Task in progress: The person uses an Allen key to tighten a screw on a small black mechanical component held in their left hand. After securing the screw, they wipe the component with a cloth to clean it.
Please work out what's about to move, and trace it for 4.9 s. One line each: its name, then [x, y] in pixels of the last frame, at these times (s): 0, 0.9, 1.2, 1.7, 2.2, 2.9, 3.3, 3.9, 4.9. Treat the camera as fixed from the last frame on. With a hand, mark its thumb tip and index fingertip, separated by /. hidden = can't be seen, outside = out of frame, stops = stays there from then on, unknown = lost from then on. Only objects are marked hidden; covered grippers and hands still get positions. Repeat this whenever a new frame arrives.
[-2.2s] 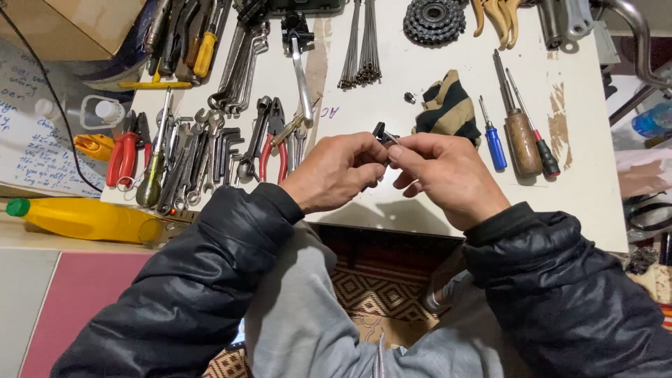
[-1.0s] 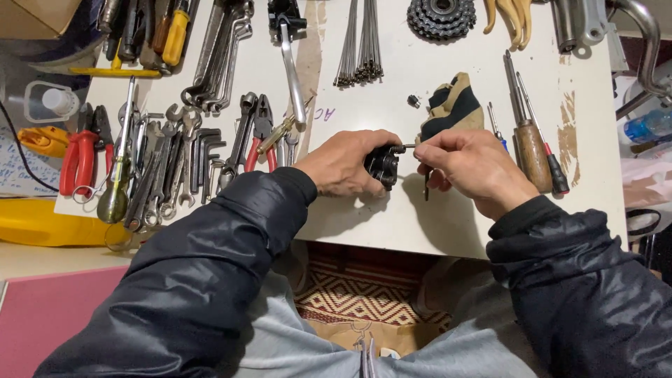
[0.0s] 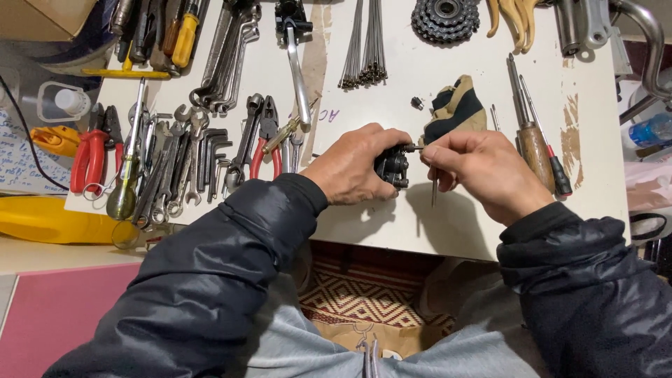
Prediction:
black bicycle brake caliper: [393, 166] [394, 151] [381, 144] [370, 149] [375, 147] [375, 144] [380, 144] [362, 125] [383, 118]
larger steel Allen key: [435, 176] [438, 170] [422, 135] [428, 139] [443, 122] [455, 121] [460, 122] [426, 155] [421, 184]
left hand: [393, 192]/[408, 140] [418, 117]/[405, 106] [398, 92]/[404, 118] [393, 104]/[397, 132] [392, 98]/[405, 127] [395, 92]/[404, 129] [395, 100]/[409, 127] [368, 70]/[388, 108] [403, 101]/[402, 87]
right hand: [426, 152]/[420, 162] [430, 140]/[421, 147] [426, 137]/[417, 133] [422, 150]/[412, 143] [425, 144]/[420, 134] [425, 149]/[422, 133] [430, 148]/[426, 136] [418, 156]/[422, 147] [418, 156]/[407, 159]

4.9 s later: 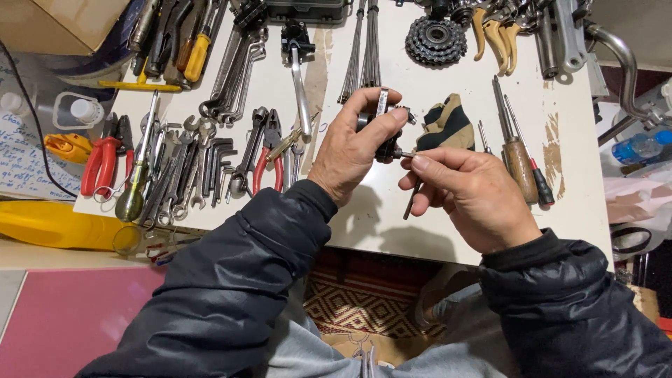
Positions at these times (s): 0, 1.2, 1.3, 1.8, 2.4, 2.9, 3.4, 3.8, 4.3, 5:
black bicycle brake caliper: [382, 128] [384, 152] [385, 154] [381, 165] [373, 154] [342, 128] [346, 124] [351, 126] [336, 121] [333, 121]
larger steel Allen key: [416, 187] [395, 164] [407, 152] [417, 134] [433, 139] [391, 207] [384, 202] stops
left hand: [400, 113]/[399, 102] [393, 111]/[401, 129] [396, 115]/[402, 133] [394, 121]/[399, 149] [375, 119]/[387, 138] [339, 91]/[348, 104] [336, 92]/[364, 106] [340, 93]/[362, 108] [324, 86]/[340, 105] [321, 80]/[334, 100]
right hand: [414, 163]/[403, 166] [405, 172]/[403, 157] [412, 169]/[406, 157] [423, 171]/[400, 168] [433, 160]/[426, 155] [404, 205]/[400, 207] [351, 205]/[355, 194] [328, 188]/[341, 190] [331, 190]/[341, 188] [389, 165]/[386, 128]

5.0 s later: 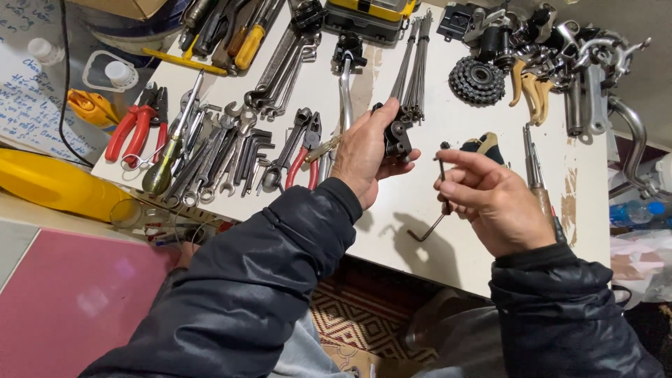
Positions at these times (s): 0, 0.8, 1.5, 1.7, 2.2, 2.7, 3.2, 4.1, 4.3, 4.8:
black bicycle brake caliper: [396, 139] [424, 147] [407, 136] [411, 137] [401, 137] [410, 145] [413, 145] [422, 139] [424, 143] [427, 148]
larger steel Allen key: [430, 229] [430, 229] [430, 229] [430, 229] [434, 237] [438, 231] [504, 181] [525, 183] [533, 181] [544, 188]
thin dark Allen key: [443, 178] [478, 155] [432, 185] [422, 193] [430, 208] stops
left hand: [397, 99]/[398, 119] [435, 106]/[431, 131] [410, 92]/[411, 124] [414, 94]/[413, 124] [403, 99]/[403, 124] [429, 116]/[415, 128] [432, 121]/[403, 119] [449, 114]/[410, 118] [454, 115]/[415, 124] [457, 118]/[419, 128]
right hand: [439, 190]/[440, 155] [447, 170]/[456, 141] [426, 201]/[417, 182] [423, 201]/[412, 187] [445, 243]/[427, 236] [429, 234]/[431, 236] [462, 167]/[457, 151] [463, 167]/[461, 153] [466, 171]/[463, 157] [469, 174]/[460, 163]

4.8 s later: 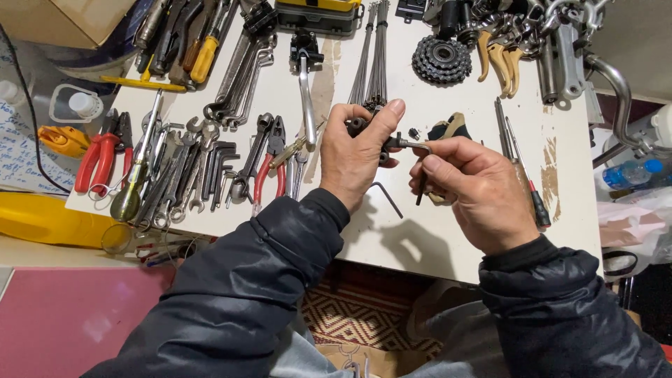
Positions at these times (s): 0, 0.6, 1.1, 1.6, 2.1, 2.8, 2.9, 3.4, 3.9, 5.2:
black bicycle brake caliper: [379, 136] [382, 167] [383, 148] [381, 131] [385, 131] [384, 134] [383, 137] [378, 153] [383, 144] [387, 160]
larger steel Allen key: [423, 174] [411, 162] [454, 142] [445, 171] [441, 183] [439, 184] [434, 157] [432, 156] [432, 178] [433, 129]
left hand: [400, 102]/[372, 117] [395, 119]/[397, 148] [393, 106]/[388, 126] [417, 134]/[396, 118] [419, 140]/[398, 115] [418, 143]/[396, 122] [417, 146]/[397, 125] [407, 148]/[389, 137] [413, 144]/[394, 121] [410, 139]/[394, 143]
right hand: [422, 158]/[414, 147] [414, 166]/[405, 163] [455, 153]/[451, 138] [436, 149]/[424, 156] [432, 154]/[431, 170] [430, 158]/[427, 167] [430, 163]/[425, 168] [432, 166]/[429, 152] [423, 163]/[420, 170] [425, 166]/[425, 154]

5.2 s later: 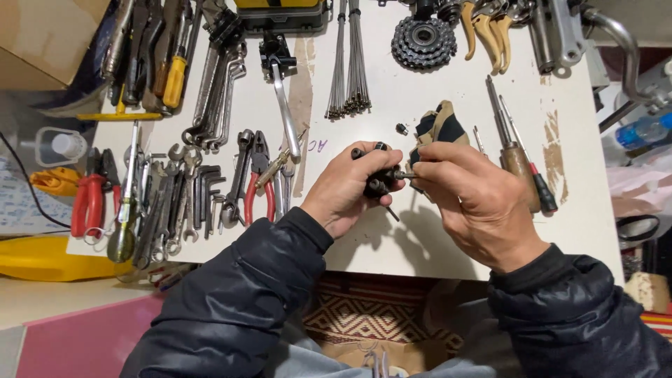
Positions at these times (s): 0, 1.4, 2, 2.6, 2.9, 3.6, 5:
black bicycle brake caliper: [379, 176] [366, 156] [366, 153] [370, 157] [367, 156] [368, 155] [375, 160]
larger steel Allen key: [413, 174] [415, 185] [411, 191] [404, 163] [429, 125] [412, 174] [406, 154]
left hand: [400, 153]/[384, 156] [379, 134]/[373, 129] [381, 134]/[373, 124] [387, 137]/[378, 135] [403, 150]/[381, 136] [382, 123]/[372, 125] [388, 121]/[386, 136]
right hand: [419, 182]/[417, 170] [417, 155]/[404, 146] [409, 159]/[405, 158] [406, 164]/[404, 159] [414, 157]/[410, 161] [410, 158]/[408, 153] [416, 153]/[416, 154]

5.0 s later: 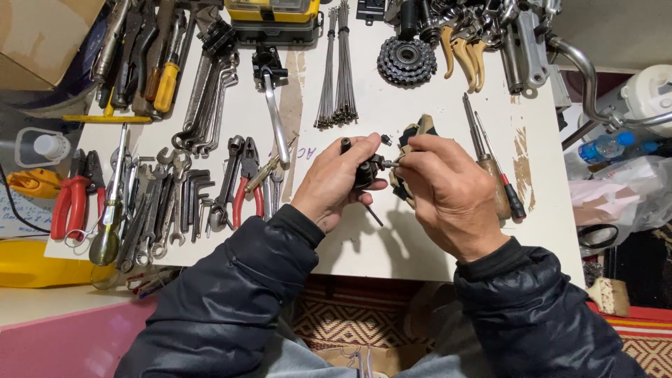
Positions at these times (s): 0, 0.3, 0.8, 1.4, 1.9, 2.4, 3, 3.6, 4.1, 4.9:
larger steel Allen key: [394, 164] [400, 186] [409, 219] stops
left hand: [377, 134]/[374, 147] [364, 128]/[362, 141] [364, 134]/[361, 137] [372, 142]/[366, 140] stops
right hand: [403, 164]/[403, 164] [403, 189]/[403, 188] [381, 181]/[382, 165] [385, 172]/[381, 164] [384, 173]/[380, 166] [385, 171]/[380, 170] [384, 172]/[380, 169] [387, 168]/[384, 175] [394, 151]/[384, 173] [390, 151]/[381, 175]

